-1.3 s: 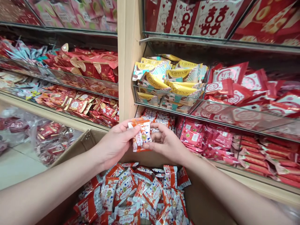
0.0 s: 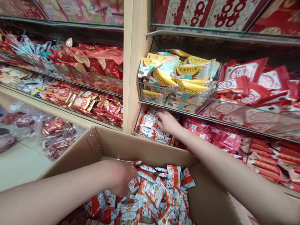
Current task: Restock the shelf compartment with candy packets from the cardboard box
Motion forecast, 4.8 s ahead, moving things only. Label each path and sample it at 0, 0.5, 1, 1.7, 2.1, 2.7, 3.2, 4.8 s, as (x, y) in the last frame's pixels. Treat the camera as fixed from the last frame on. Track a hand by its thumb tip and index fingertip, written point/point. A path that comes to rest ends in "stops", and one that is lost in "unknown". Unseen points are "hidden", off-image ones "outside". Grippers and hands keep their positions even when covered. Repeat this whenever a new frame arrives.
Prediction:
small bunch of orange and white candy packets: hidden hidden (127, 217) (152, 152) (153, 151) (177, 127) hidden hidden
left hand: (130, 195)/(135, 184) (118, 209)/(121, 212) (138, 185)/(148, 184) (157, 145)/(154, 149) (159, 155)/(154, 124) (153, 145)/(157, 134) (155, 165)/(163, 159) (128, 200)/(134, 190)
right hand: (157, 121)/(154, 118) outside/(140, 222) outside/(131, 208) (156, 147)/(157, 151) (156, 148)/(158, 132) (182, 131)/(179, 130) (174, 126)/(173, 127) (163, 143)/(164, 146)

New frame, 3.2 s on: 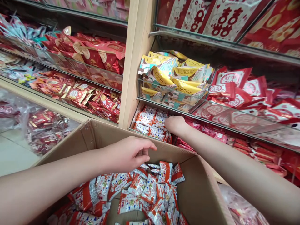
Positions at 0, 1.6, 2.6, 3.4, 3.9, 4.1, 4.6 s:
orange and white candy packet: hidden hidden (128, 208) (145, 143) (153, 129) (161, 120) hidden
left hand: (149, 158)/(157, 153) (121, 191)/(128, 182) (140, 164)/(147, 164) (151, 134)/(151, 134) (147, 124)/(144, 120) (145, 123)/(145, 116) (149, 139)/(157, 138)
right hand: (168, 124)/(167, 126) (157, 139)/(158, 142) (131, 207)/(138, 204) (149, 145)/(150, 150) (156, 135)/(157, 132) (164, 126)/(164, 123) (165, 122)/(162, 122)

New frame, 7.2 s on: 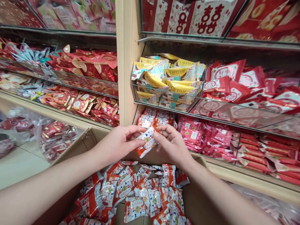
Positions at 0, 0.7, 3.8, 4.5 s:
orange and white candy packet: (147, 141) (160, 120) hidden hidden
left hand: (147, 142)/(148, 133) (133, 115)/(134, 114) unknown
right hand: (153, 134)/(156, 133) (166, 119)/(168, 122) (139, 192)/(142, 183) (147, 140)/(148, 144)

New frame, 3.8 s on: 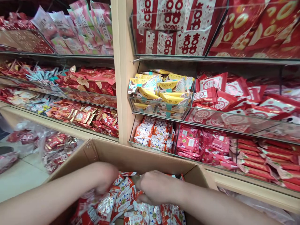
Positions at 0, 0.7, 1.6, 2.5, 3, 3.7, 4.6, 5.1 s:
orange and white candy packet: hidden (140, 150) (149, 130) (142, 131) (140, 134) (139, 135) (140, 134) hidden
right hand: (138, 203)/(142, 194) (143, 150)/(145, 153) (150, 135)/(149, 127) (143, 134)/(143, 131) (139, 141)/(141, 136) (139, 140)/(141, 140) (141, 137)/(141, 131) outside/(152, 224)

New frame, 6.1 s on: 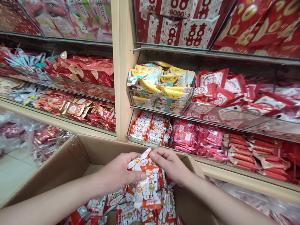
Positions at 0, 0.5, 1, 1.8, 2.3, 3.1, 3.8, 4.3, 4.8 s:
orange and white candy packet: (141, 160) (147, 165) (148, 179) (155, 130) (152, 134) (153, 126) hidden hidden hidden
orange and white candy packet: (147, 188) (144, 199) (131, 202) (142, 182) (142, 184) (141, 191) (135, 159) (139, 164) hidden
left hand: (150, 177)/(150, 167) (149, 186)/(151, 175) (138, 186)/(144, 176) (147, 175)/(145, 183) (147, 177)/(145, 184) (146, 179)/(148, 188) (135, 141)/(135, 136) (143, 154)/(141, 158) (134, 150)/(139, 144)
right hand: (150, 155)/(150, 163) (151, 155)/(149, 158) (149, 186)/(143, 172) (159, 135)/(154, 133) (157, 141)/(155, 139) (158, 124)/(155, 126) (136, 171)/(138, 163) (142, 168)/(144, 173) (162, 127)/(160, 129)

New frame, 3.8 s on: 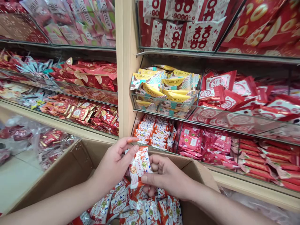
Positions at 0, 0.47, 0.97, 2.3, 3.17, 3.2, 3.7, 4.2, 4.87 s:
orange and white candy packet: (139, 166) (143, 171) hidden hidden hidden hidden hidden hidden hidden
left hand: (139, 146)/(139, 141) (147, 161)/(145, 165) (138, 156)/(144, 149) (141, 184)/(154, 180) (132, 223)/(142, 217) (131, 224)/(141, 218) outside/(130, 218) outside/(131, 219) unknown
right hand: (140, 180)/(142, 171) (146, 176)/(148, 182) (166, 131)/(165, 133) (146, 137)/(145, 135) (154, 128)/(153, 130) (155, 128)/(153, 130) (142, 199)/(143, 189) (150, 210)/(141, 193) (152, 190)/(149, 189)

